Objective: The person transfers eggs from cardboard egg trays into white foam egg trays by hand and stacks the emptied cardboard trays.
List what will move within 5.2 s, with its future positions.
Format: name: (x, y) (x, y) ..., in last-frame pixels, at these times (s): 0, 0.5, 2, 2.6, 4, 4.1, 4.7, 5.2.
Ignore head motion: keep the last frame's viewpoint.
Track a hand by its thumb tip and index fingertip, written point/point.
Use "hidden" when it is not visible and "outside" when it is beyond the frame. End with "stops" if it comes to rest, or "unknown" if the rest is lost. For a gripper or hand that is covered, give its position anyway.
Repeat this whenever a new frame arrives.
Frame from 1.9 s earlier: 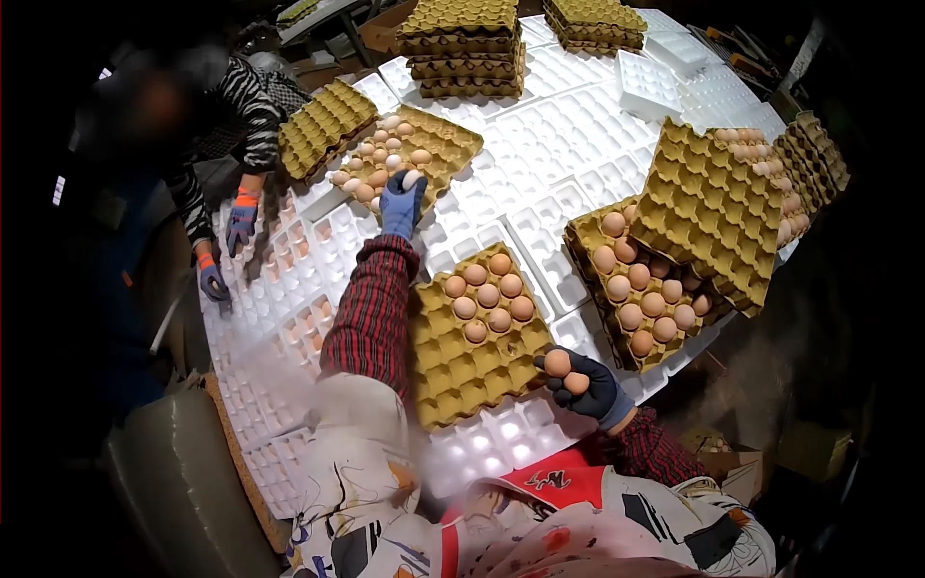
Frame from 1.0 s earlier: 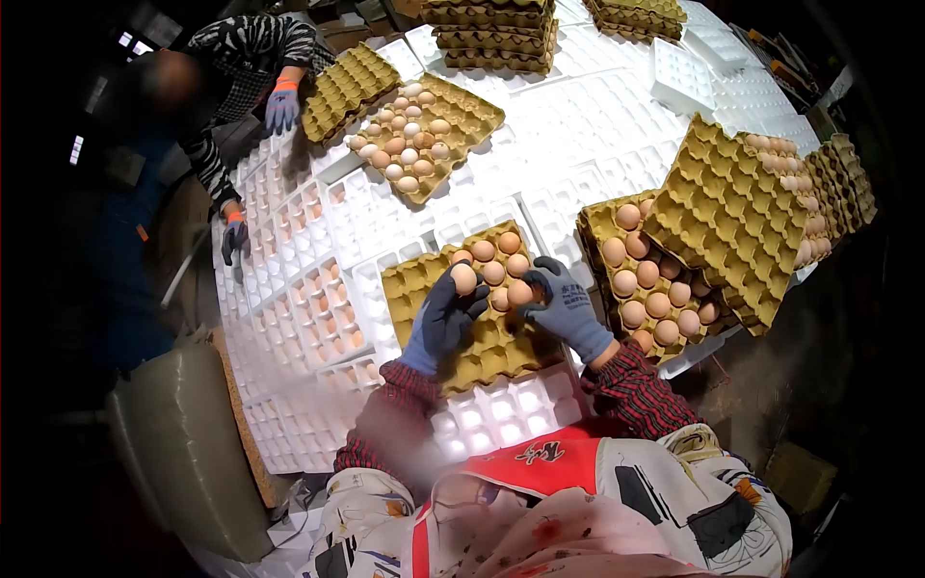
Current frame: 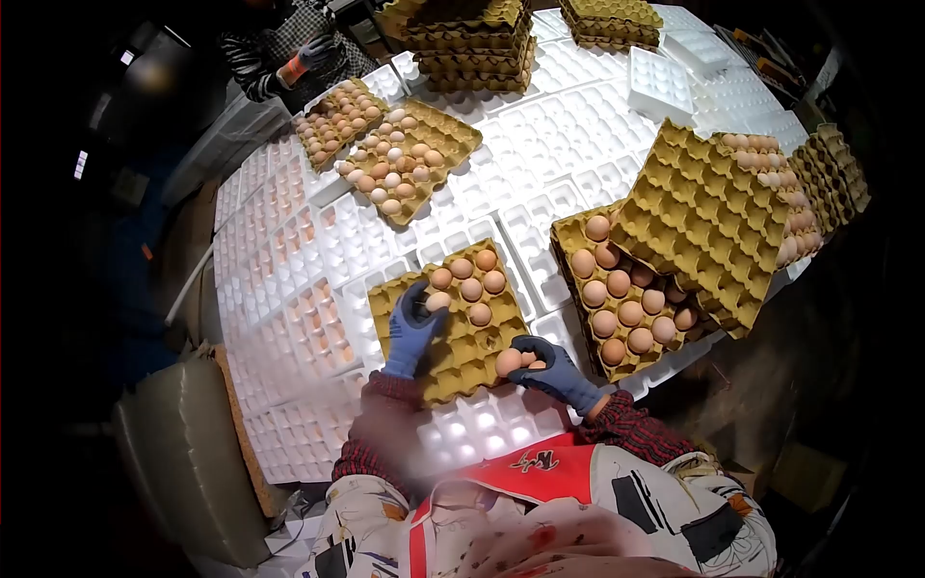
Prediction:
handful of brown eggs: (517, 361) (518, 359) (252, 295) hidden hidden hidden hidden hidden
handful of brown eggs: (437, 301) (448, 305) (244, 301) hidden hidden hidden hidden hidden
handful of brown eggs: hidden hidden hidden (375, 291) (436, 260) (434, 249) (362, 268) (268, 274)
handful of brown eggs: hidden hidden hidden hidden (604, 261) (579, 258) (542, 255) (287, 264)
left hand: (443, 306)/(429, 286) (452, 309)/(448, 283) (242, 290)/(237, 285) (251, 293)/(248, 287) (446, 265)/(453, 232) (437, 242)/(455, 220) (398, 270)/(386, 253) (289, 274)/(287, 260)
right hand: (513, 377)/(513, 349) (515, 373)/(513, 347) (262, 307)/(252, 302) (311, 367)/(307, 344) (596, 271)/(598, 240) (590, 267)/(581, 242) (551, 270)/(547, 241) (294, 278)/(288, 274)

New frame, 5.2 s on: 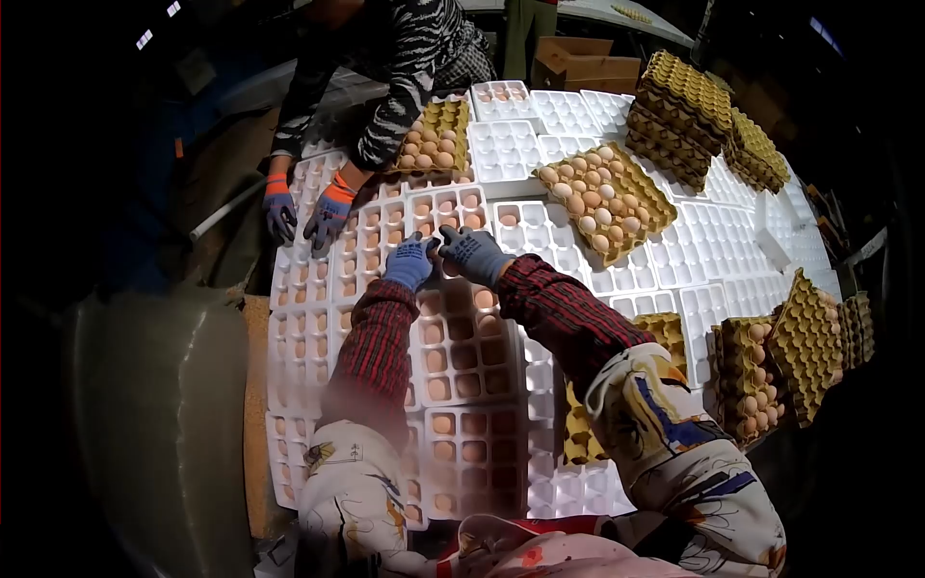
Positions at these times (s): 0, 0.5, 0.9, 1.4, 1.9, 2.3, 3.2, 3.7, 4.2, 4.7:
yellow cardboard egg tray: (636, 368) (636, 368) (612, 381) (823, 313) (788, 334) (790, 335) (842, 344) stops
partly filled cardboard egg tray: (754, 376) (754, 376) (754, 376) (754, 376) (754, 376) (757, 387) (815, 339) stops
handful of brown eggs: hidden hidden hidden hidden hidden hidden hidden (766, 424) (754, 410) (733, 433)
handful of brown eggs: hidden hidden hidden hidden hidden hidden hidden (797, 398) (778, 396) (764, 388)
left hand: (432, 257)/(433, 238) (409, 263)/(402, 245) (555, 398)/(554, 377) (612, 462)/(614, 438) (722, 456)/(720, 433) (779, 396)/(773, 375) (752, 441)/(758, 418) (773, 432)/(773, 416) (773, 415)/(763, 396) (748, 442)/(736, 426)
right hand: (455, 266)/(444, 258) (500, 294)/(510, 259) (682, 391)/(692, 379) (856, 356)/(855, 350) (814, 387)/(819, 378) (815, 389)/(819, 384) (844, 391)/(837, 383) (799, 400)/(797, 384) (774, 401)/(778, 394) (766, 404)/(765, 391)

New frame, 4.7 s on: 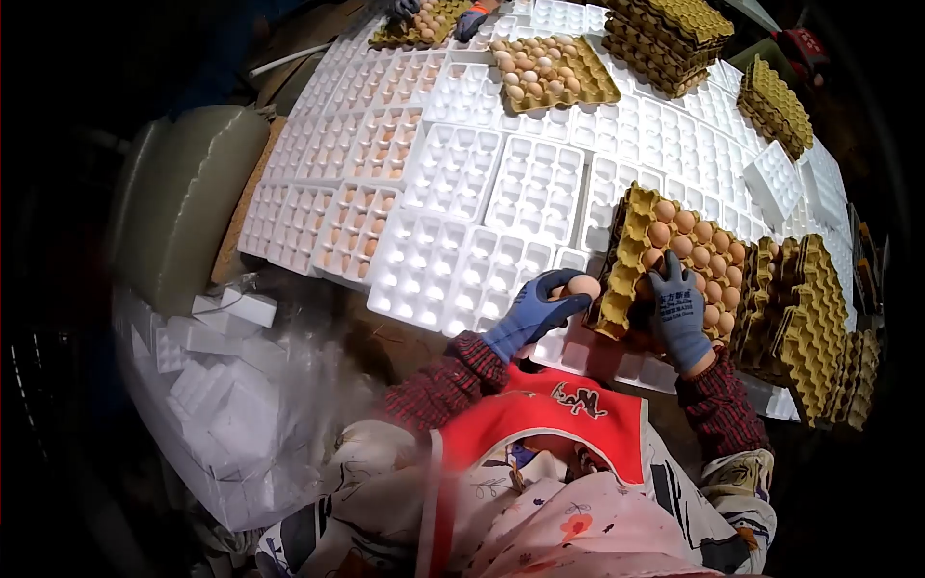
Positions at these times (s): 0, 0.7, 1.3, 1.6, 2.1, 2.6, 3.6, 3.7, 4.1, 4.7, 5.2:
handful of brown eggs: (577, 288) (403, 301) (408, 299) hidden hidden hidden hidden hidden hidden hidden hidden
handful of brown eggs: (655, 275) (420, 302) hidden hidden hidden hidden hidden hidden hidden hidden hidden
handful of brown eggs: hidden hidden hidden hidden (646, 212) (660, 188) (399, 249) (406, 256) hidden hidden hidden
handful of brown eggs: hidden hidden hidden (682, 267) (690, 239) (694, 223) (431, 233) (433, 254) hidden hidden hidden
left hand: (586, 302)/(584, 282) (407, 312)/(401, 290) (406, 267)/(408, 242) (576, 260)/(587, 240) (660, 222)/(652, 212) (662, 207)/(671, 185) (410, 255)/(407, 232) (405, 230)/(402, 213) (446, 218)/(439, 193) (695, 341)/(702, 314) (704, 316)/(719, 289)
right hand: (657, 301)/(654, 279) (414, 308)/(416, 293) (486, 292)/(495, 264) (676, 281)/(678, 265) (682, 255)/(681, 245) (688, 224)/(687, 213) (434, 240)/(428, 224) (412, 226)/(409, 199) (557, 309)/(571, 278) (747, 360)/(748, 343) (767, 342)/(759, 314)

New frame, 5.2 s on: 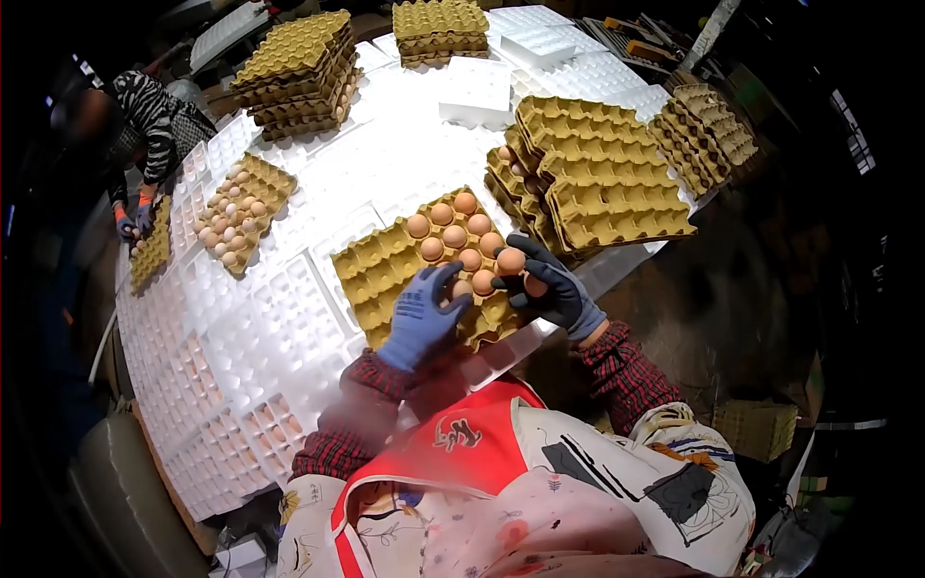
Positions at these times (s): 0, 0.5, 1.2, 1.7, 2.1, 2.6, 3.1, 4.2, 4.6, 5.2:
handful of brown eggs: (460, 290) (442, 255) (234, 401) (232, 383) hidden hidden hidden hidden hidden hidden
handful of brown eggs: (520, 270) (475, 258) (259, 372) (247, 374) hidden hidden hidden hidden hidden hidden
handful of brown eggs: hidden hidden hidden hidden hidden (423, 236) (428, 218) (226, 358) hidden hidden
handful of brown eggs: hidden hidden hidden hidden (457, 259) (508, 267) (498, 240) (235, 331) hidden hidden
handful of brown eggs: hidden hidden hidden hidden hidden hidden hidden (422, 222) (422, 222) (463, 210)
left hand: (464, 298)/(456, 264) (450, 277)/(442, 262) (250, 395)/(241, 382) (231, 365)/(220, 352) (294, 312)/(288, 293) (435, 239)/(427, 221) (423, 211)/(429, 195) (235, 360)/(227, 345) (187, 334)/(183, 325) (349, 261)/(339, 228)
right hand: (533, 262)/(509, 242) (496, 284)/(475, 261) (265, 370)/(259, 367) (253, 391)/(246, 366) (460, 266)/(446, 250) (495, 260)/(513, 248) (517, 227)/(499, 212) (242, 335)/(232, 324) (231, 343)/(213, 325) (458, 227)/(489, 210)

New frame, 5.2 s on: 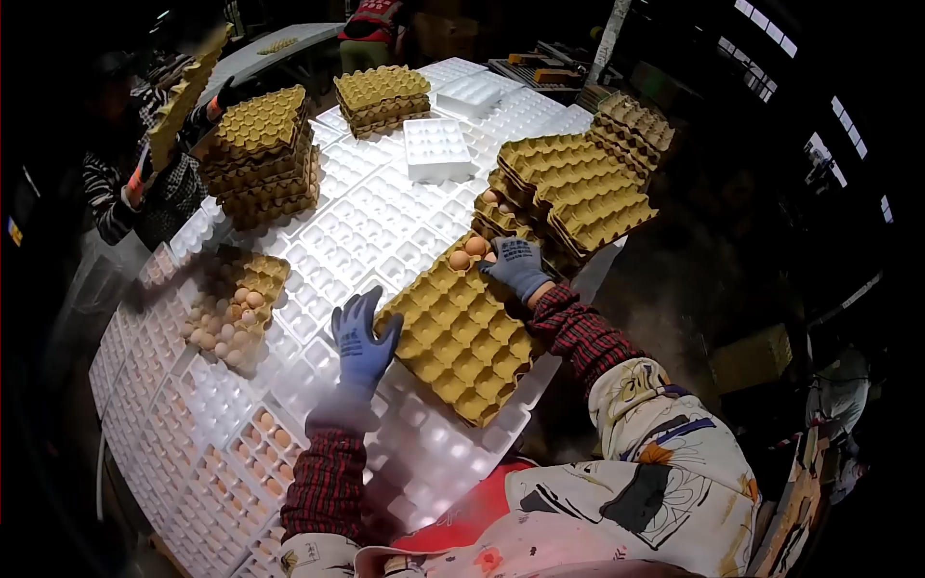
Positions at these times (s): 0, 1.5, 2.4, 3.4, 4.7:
yellow cardboard egg tray: (465, 327) (465, 327) (467, 317) (584, 180) (577, 178)
handful of brown eggs: (474, 253) (190, 430) hidden hidden hidden
left hand: (398, 319)/(378, 291) (232, 437)/(198, 442) (347, 433)/(324, 413) (492, 408)/(479, 391) (397, 360)/(392, 349)
right hand: (477, 267)/(497, 246) (186, 434)/(180, 422) (522, 269)/(533, 263) (623, 223)/(618, 242) (486, 375)/(482, 367)

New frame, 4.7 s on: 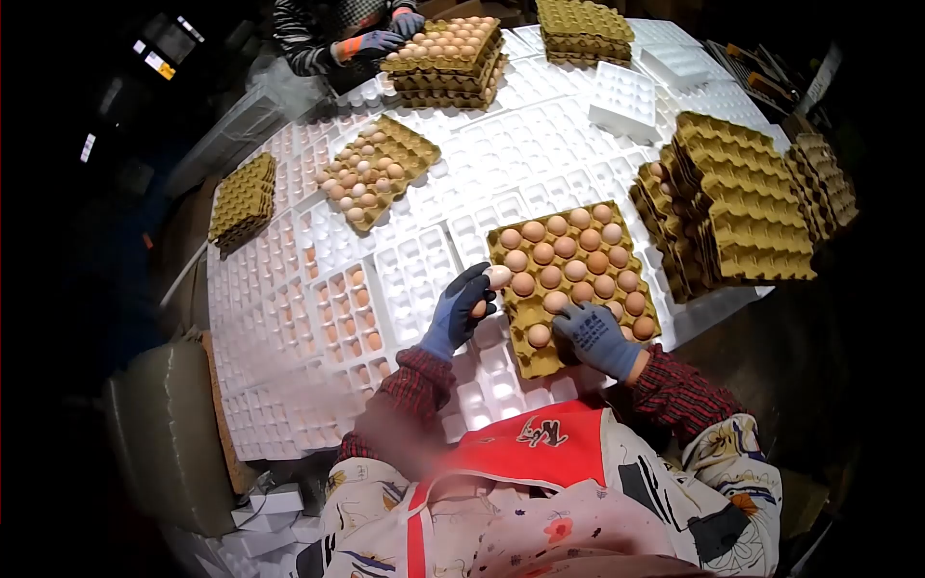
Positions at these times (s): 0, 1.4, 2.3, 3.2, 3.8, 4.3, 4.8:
handful of brown eggs: (490, 288) (513, 261) (328, 246) hidden hidden hidden hidden
handful of brown eggs: (567, 312) (583, 288) (369, 244) (377, 238) stops
handful of brown eggs: hidden hidden hidden hidden (538, 232) (651, 302) (590, 330)
left hand: (487, 279)/(491, 266) (530, 295)/(514, 276) (327, 246)/(330, 239) (486, 277)/(484, 252) (520, 249)/(516, 227) (490, 210)/(497, 191) (504, 238)/(494, 227)
right hand: (563, 338)/(563, 329) (590, 285)/(579, 281) (350, 253)/(361, 230) (550, 318)/(551, 294) (539, 253)/(537, 252) (638, 309)/(634, 294) (582, 354)/(586, 323)

